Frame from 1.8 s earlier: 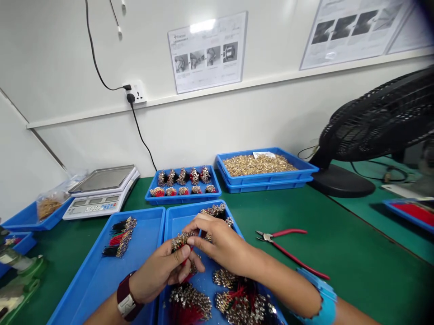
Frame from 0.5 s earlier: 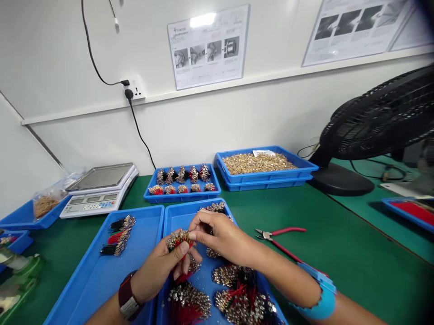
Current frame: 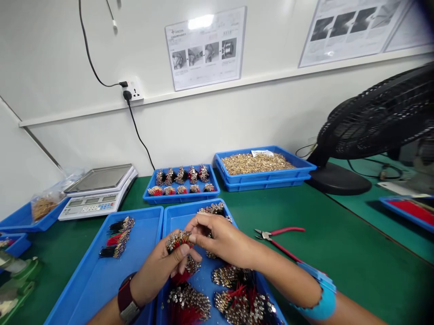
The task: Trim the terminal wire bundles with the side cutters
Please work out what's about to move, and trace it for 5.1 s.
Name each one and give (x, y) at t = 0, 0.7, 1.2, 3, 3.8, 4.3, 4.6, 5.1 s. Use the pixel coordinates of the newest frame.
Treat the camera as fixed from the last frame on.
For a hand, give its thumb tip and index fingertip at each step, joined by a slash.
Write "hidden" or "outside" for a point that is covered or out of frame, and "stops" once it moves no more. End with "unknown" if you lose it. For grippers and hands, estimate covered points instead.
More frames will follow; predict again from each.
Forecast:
red-handled side cutters: (277, 238) (277, 238) (277, 238) (277, 238) (283, 229) (228, 249) stops
wire bundle with brass terminals: (179, 244) (180, 245) (176, 239) hidden (168, 230) (178, 247) (180, 251) (181, 251)
left hand: (192, 241)/(194, 245) (191, 242)/(191, 248) (187, 234)/(192, 254) unknown
right hand: (190, 237)/(189, 237) (192, 242)/(192, 239) (187, 235)/(187, 232) (186, 256)/(174, 214) (281, 227)/(266, 226) (225, 263)/(224, 243) (228, 265)/(223, 242) (224, 264)/(225, 245)

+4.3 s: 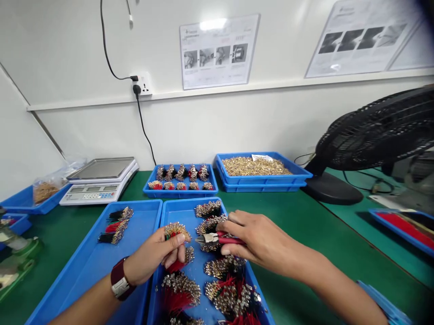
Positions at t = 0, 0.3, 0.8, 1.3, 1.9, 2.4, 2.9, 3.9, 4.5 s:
left hand: (189, 232)/(185, 258) (189, 236)/(185, 262) (191, 234)/(189, 264) (192, 235)/(189, 257) (192, 236)/(187, 257) (192, 237)/(187, 255) (193, 236)/(188, 256) (195, 241)/(187, 253) (194, 240)/(188, 254)
right hand: (220, 251)/(219, 236) (222, 253)/(218, 234) (218, 252)/(220, 238) (218, 252)/(218, 235) (216, 251)/(216, 232) (215, 252)/(213, 231) (214, 254)/(215, 239) (214, 254)/(213, 235) (215, 257)/(217, 244)

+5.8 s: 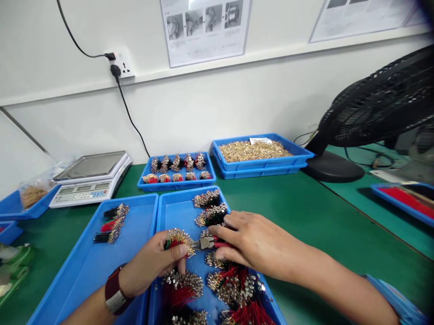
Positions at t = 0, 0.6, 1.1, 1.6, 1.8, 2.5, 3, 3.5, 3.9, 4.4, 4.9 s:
right hand: (215, 256)/(215, 236) (217, 250)/(213, 227) (213, 252)/(210, 228) (216, 255)/(218, 239) (217, 250)/(212, 230) (215, 253)/(214, 236) (216, 258)/(218, 244) (218, 249)/(214, 231) (218, 251)/(214, 233) (218, 251)/(218, 236) (216, 254)/(214, 231)

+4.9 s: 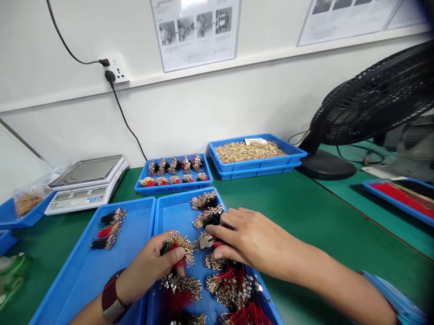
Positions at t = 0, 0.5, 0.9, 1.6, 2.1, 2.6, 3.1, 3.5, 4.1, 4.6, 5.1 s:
right hand: (212, 255)/(210, 232) (211, 258)/(211, 241) (212, 257)/(218, 245) (212, 252)/(209, 232) (213, 253)/(218, 241) (212, 257)/(215, 239) (212, 259)/(218, 245) (213, 256)/(214, 240) (213, 257)/(212, 238) (215, 258)/(220, 246) (215, 255)/(215, 239)

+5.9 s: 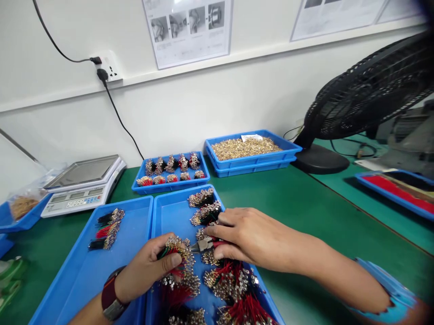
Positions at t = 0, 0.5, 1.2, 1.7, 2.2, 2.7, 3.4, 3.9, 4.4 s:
red-handled side cutters: (216, 242) (216, 241) (214, 233) (214, 235) (213, 235) (215, 239) (216, 240) (215, 243) (216, 235)
wire bundle with brass terminals: (176, 253) (175, 246) (176, 244) (176, 244) (176, 244) (177, 243) (177, 249) (177, 252) (176, 246)
left hand: (183, 253)/(185, 252) (184, 240)/(186, 244) (185, 240)/(185, 239) (186, 239)/(182, 241) (186, 239)/(182, 243) (187, 238)/(184, 244) (186, 245)/(185, 252) (186, 250)/(186, 255) (185, 241)/(187, 243)
right hand: (212, 255)/(211, 239) (212, 254)/(218, 242) (208, 246)/(208, 227) (209, 246)/(207, 226) (208, 247)/(208, 228) (210, 252)/(216, 240) (211, 252)/(209, 235) (211, 258)/(211, 242) (211, 247)/(210, 229)

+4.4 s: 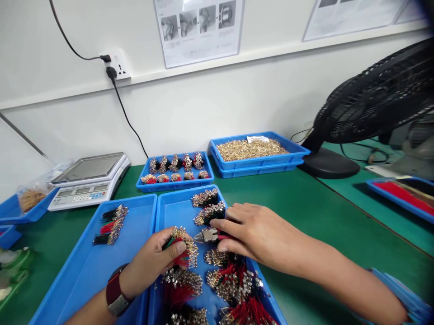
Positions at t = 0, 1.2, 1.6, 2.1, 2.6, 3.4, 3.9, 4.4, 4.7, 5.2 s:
red-handled side cutters: (221, 236) (220, 240) (219, 246) (219, 247) (221, 236) (219, 241) (221, 236) stops
wire bundle with brass terminals: (180, 245) (183, 248) (183, 253) (183, 252) (184, 251) (184, 253) (184, 251) (184, 254) (183, 252) (183, 249)
left hand: (190, 239)/(191, 242) (195, 245)/(194, 249) (195, 250)/(191, 256) (193, 249)/(191, 254) (195, 247)/(194, 256) (194, 244)/(193, 254) (195, 244)/(191, 251) (194, 248)/(190, 253) (192, 245)/(189, 251) (190, 241)/(189, 250)
right hand: (217, 247)/(215, 229) (214, 253)/(216, 235) (214, 260)/(215, 241) (214, 262)/(215, 243) (217, 248)/(213, 230) (214, 254)/(219, 240) (215, 249)/(218, 235) stops

